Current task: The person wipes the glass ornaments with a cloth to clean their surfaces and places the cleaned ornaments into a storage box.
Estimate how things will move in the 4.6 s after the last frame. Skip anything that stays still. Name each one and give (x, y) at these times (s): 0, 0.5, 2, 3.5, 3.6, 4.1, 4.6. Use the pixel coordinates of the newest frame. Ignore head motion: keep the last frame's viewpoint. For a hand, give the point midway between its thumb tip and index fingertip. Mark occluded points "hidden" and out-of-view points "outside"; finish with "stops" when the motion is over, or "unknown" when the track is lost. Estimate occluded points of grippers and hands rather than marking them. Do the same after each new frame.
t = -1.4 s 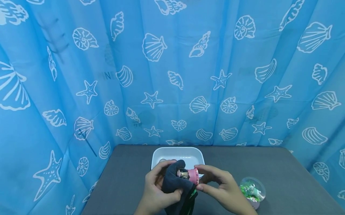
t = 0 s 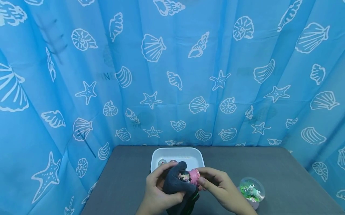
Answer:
small snow globe with bright pink base: (190, 177) (190, 176) (203, 177) (200, 178) (200, 178) (200, 180) (197, 179)

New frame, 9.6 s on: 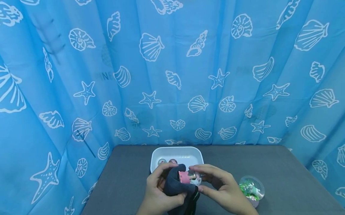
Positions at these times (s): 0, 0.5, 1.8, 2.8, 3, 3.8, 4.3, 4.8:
dark gray cloth: (179, 189) (181, 190) (180, 189) (180, 188) (181, 188) (169, 184) (169, 185) (165, 184)
small snow globe with bright pink base: (190, 177) (191, 179) (192, 178) (203, 172) (206, 170) (195, 168) (188, 166) (184, 164)
left hand: (184, 178) (187, 179) (186, 179) (185, 177) (184, 177) (172, 173) (172, 173) (168, 172)
right hand: (201, 177) (202, 175) (202, 171) (213, 164) (215, 163) (200, 163) (190, 163) (185, 162)

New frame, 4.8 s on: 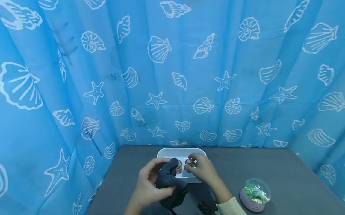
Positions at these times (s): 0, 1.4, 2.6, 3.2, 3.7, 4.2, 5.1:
right hand: (191, 163) (188, 163) (201, 160) (221, 178) (240, 179) (252, 181) (265, 185)

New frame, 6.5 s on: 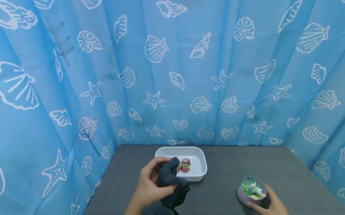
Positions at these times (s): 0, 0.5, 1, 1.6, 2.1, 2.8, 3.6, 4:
large unicorn snow globe with pale pink base: (252, 192) (252, 191) (251, 191) (250, 192) (251, 192) (250, 186) (246, 175) (223, 172)
right hand: (256, 190) (254, 194) (254, 195) (254, 195) (253, 195) (256, 192) (256, 179) (236, 174)

